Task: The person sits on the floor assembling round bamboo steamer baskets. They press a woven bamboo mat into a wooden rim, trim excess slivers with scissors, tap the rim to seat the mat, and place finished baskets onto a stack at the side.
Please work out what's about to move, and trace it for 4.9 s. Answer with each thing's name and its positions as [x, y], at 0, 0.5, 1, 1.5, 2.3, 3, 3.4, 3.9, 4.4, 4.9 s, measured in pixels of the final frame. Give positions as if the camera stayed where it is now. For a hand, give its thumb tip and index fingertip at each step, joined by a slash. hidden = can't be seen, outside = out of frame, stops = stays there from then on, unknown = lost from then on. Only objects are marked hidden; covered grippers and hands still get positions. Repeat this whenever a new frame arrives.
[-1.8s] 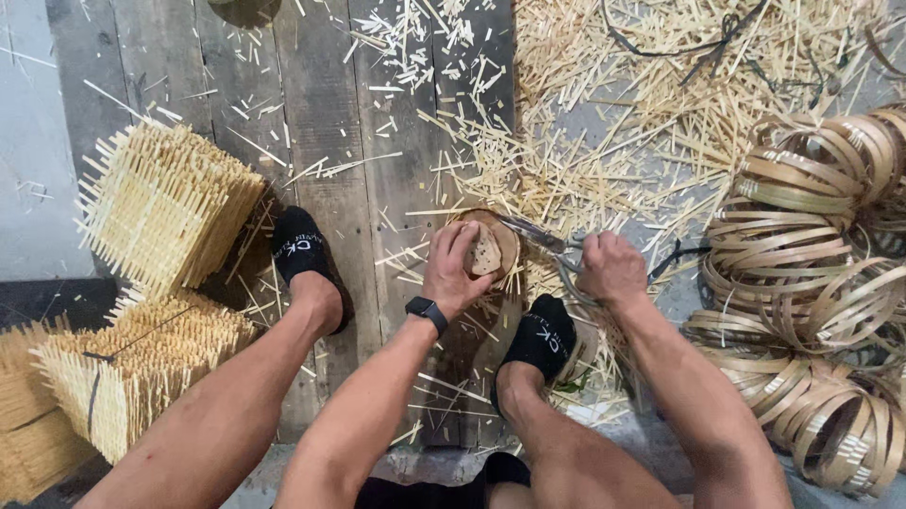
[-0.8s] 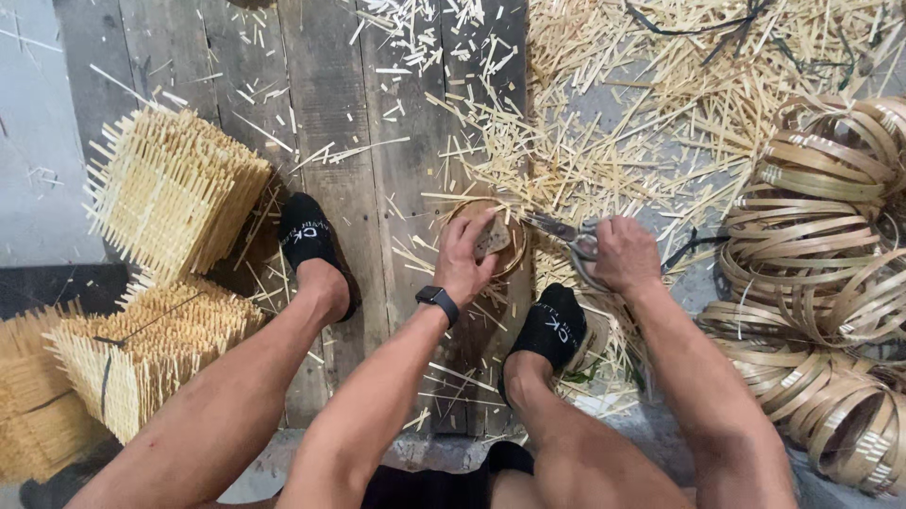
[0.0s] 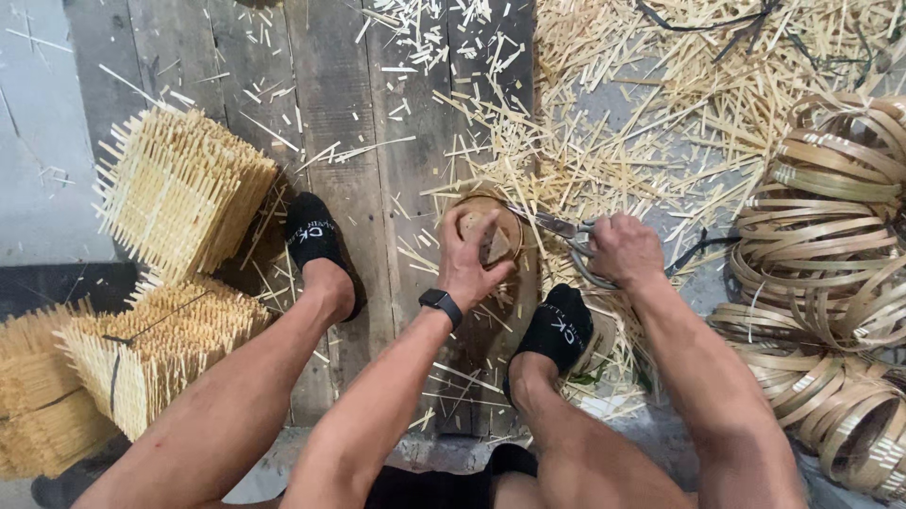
large metal scissors: [573, 232] [567, 231] [567, 232] [565, 231] [554, 234] [620, 208] stops
round wooden mold with block handle: [487, 235] [490, 238] [494, 240] [495, 243] [503, 251] [506, 266] [510, 266] [499, 260] [505, 253] [532, 261]
round woven bamboo basket: [483, 233] [486, 236] [490, 238] [494, 243] [499, 252] [506, 261] [510, 266] [499, 258] [499, 252] [512, 246]
left hand: [503, 264]/[498, 218] [504, 262]/[488, 211] [497, 264]/[500, 216] [499, 273]/[518, 235] [489, 284]/[517, 265] [499, 226]/[496, 218] [504, 225]/[496, 223] [480, 268]/[486, 267] [474, 255]/[478, 244] [494, 259]/[492, 237]
right hand: [591, 237]/[604, 231] [589, 243]/[607, 233] [587, 248]/[607, 234] [587, 252]/[608, 231] [572, 248]/[596, 236] [558, 242]/[580, 220] [539, 244]/[540, 242] [531, 260]/[534, 267] [535, 270]/[535, 270] [527, 268]/[535, 255]

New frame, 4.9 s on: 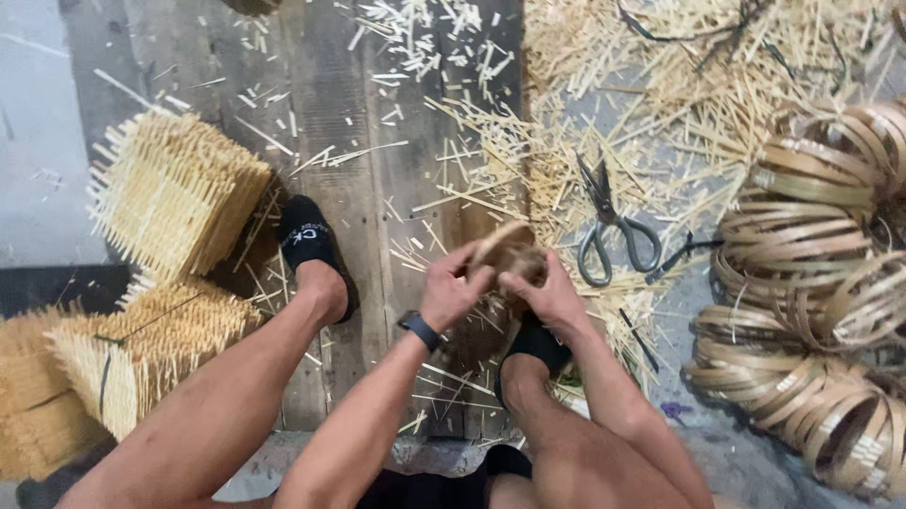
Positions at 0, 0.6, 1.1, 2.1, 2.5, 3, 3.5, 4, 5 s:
round wooden mold with block handle: [520, 266] [523, 260] [506, 244] [474, 229] [471, 232] [471, 231] hidden hidden hidden
round woven bamboo basket: [500, 250] [453, 242] hidden hidden hidden hidden hidden hidden hidden
woven bamboo mat: hidden [162, 181] [162, 181] [149, 171] [143, 174] [115, 167] [461, 241] [461, 244] [469, 271]
left hand: [482, 264]/[481, 242] [437, 191]/[440, 210] [442, 163]/[455, 192] [202, 212]/[162, 191] [186, 199]/[180, 197] [85, 97]/[95, 97] [462, 317]/[478, 295] [436, 241]/[429, 235] [360, 218]/[337, 203]
right hand: [514, 272]/[523, 260] [546, 261]/[536, 248] [531, 249]/[515, 232] [502, 243]/[498, 258] [503, 246]/[499, 263] [522, 241]/[513, 248] [509, 247]/[512, 234] [500, 244]/[509, 240] [850, 359]/[861, 350]

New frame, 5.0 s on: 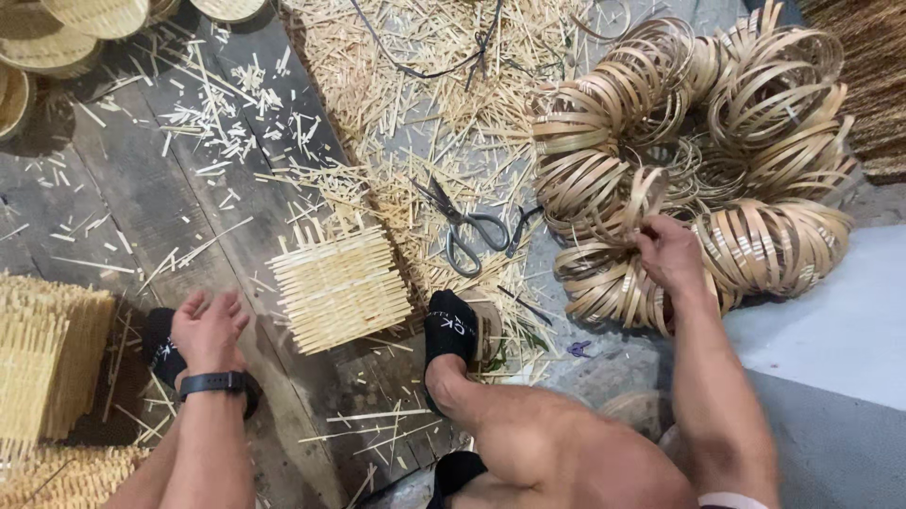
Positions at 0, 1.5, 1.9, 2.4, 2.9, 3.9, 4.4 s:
bamboo rim ring: [644, 202] [523, 195] [442, 319] [329, 235] [345, 282] stops
bamboo rim ring: [648, 198] [517, 179] [492, 174] [462, 169] stops
left hand: [229, 292]/[201, 290] [517, 241]/[521, 216] [342, 179]/[382, 253] [231, 209]/[266, 217] [297, 224]/[284, 248] [308, 287]/[302, 282] [305, 282]/[298, 275]
right hand: [637, 235]/[639, 227] [540, 229]/[536, 203] [396, 264]/[408, 257] [367, 180]/[360, 196] [347, 216]/[385, 246] [380, 258]/[384, 250] [375, 258]/[380, 250]

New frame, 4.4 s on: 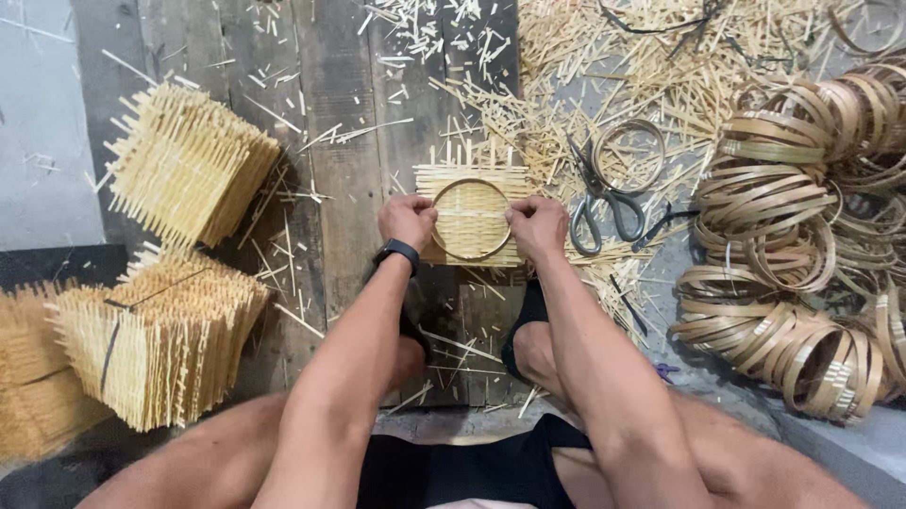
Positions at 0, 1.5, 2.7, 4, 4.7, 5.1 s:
round wooden mold with block handle: hidden hidden hidden [474, 218] [477, 199] [481, 210]
woven bamboo mat: [471, 212] [477, 197] [469, 194] [492, 212] [506, 186] [498, 195]
bamboo rim ring: [471, 219] [478, 224] [466, 220] [476, 217] [479, 199] [480, 210]
bamboo rim ring: [630, 156] [630, 156] [630, 156] [633, 157] [823, 262] [799, 255]
left hand: [436, 206]/[432, 198] [478, 178]/[479, 175] [448, 170]/[425, 159] [463, 266]/[470, 254] [488, 231]/[477, 183] [488, 233]/[495, 191]
right hand: [508, 210]/[514, 203] [467, 256]/[462, 273] [440, 170]/[466, 183] [606, 196]/[621, 173] [780, 265]/[817, 261] [602, 237]/[632, 213]

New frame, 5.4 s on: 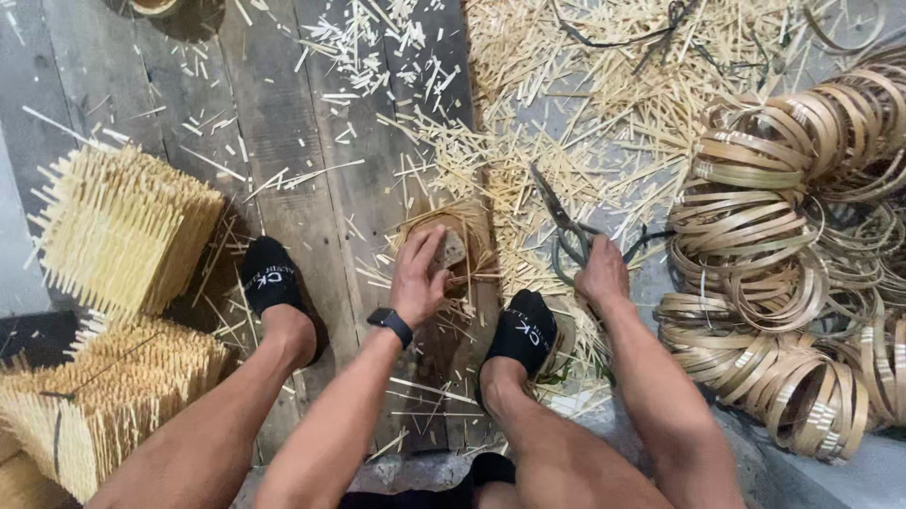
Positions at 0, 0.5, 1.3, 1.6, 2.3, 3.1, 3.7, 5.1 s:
large metal scissors: [569, 228] [564, 272] [526, 260] [516, 246] [531, 241] [529, 242] [527, 239] [515, 235]
left hand: [442, 273]/[442, 225] [461, 273]/[434, 227] [465, 279]/[458, 239] [459, 281]/[459, 242] [452, 272]/[438, 220] [443, 280]/[457, 241] [463, 278]/[472, 251] [473, 280]/[483, 243]
right hand: [578, 269]/[594, 237] [533, 292]/[536, 302] [540, 281]/[560, 268] [533, 263]/[558, 254] [547, 248]/[563, 245] [549, 249]/[561, 242] [537, 261]/[559, 240] [549, 251]/[556, 238]

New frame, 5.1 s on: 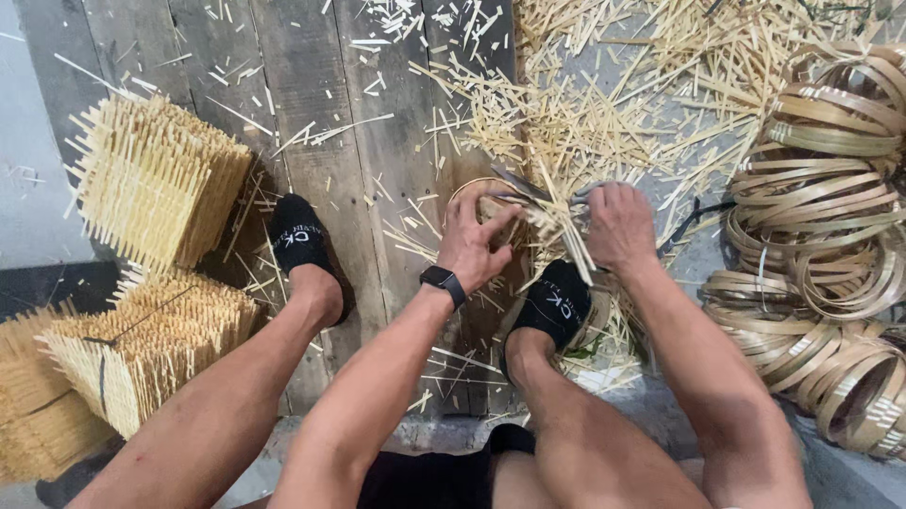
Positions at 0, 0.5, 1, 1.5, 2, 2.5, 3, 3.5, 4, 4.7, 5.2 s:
large metal scissors: [555, 202] [630, 189] [625, 175] stops
round wooden mold with block handle: [488, 213] [490, 220] [499, 247] [490, 227] [485, 225] [505, 209] [503, 202] [530, 233] [520, 259] [491, 218] [459, 205]
woven bamboo mat: [487, 213] [488, 218] [496, 242] [487, 229] [478, 222] [489, 201] [483, 191] [437, 215] [428, 212] hidden hidden
bamboo rim ring: [487, 213] [488, 218] [496, 240] [487, 229] [478, 222] [489, 201] [483, 191] [437, 215] [428, 212] hidden hidden
left hand: [506, 249]/[520, 209] [472, 179]/[450, 159] [492, 202]/[492, 193] [463, 238]/[473, 230] [454, 223]/[456, 205] [487, 189]/[492, 185] [492, 172]/[492, 176] [409, 164]/[412, 204] [403, 210]/[405, 198] [464, 194]/[475, 214] [211, 165]/[161, 122]
right hand: [590, 221]/[600, 207] [611, 217]/[655, 200] [523, 230]/[527, 224] [522, 242]/[520, 245] [526, 223]/[522, 228] [495, 231]/[509, 220] [489, 220]/[504, 215] [546, 238]/[541, 253] [535, 260]/[527, 271] [533, 220]/[509, 216] [487, 207]/[484, 204]

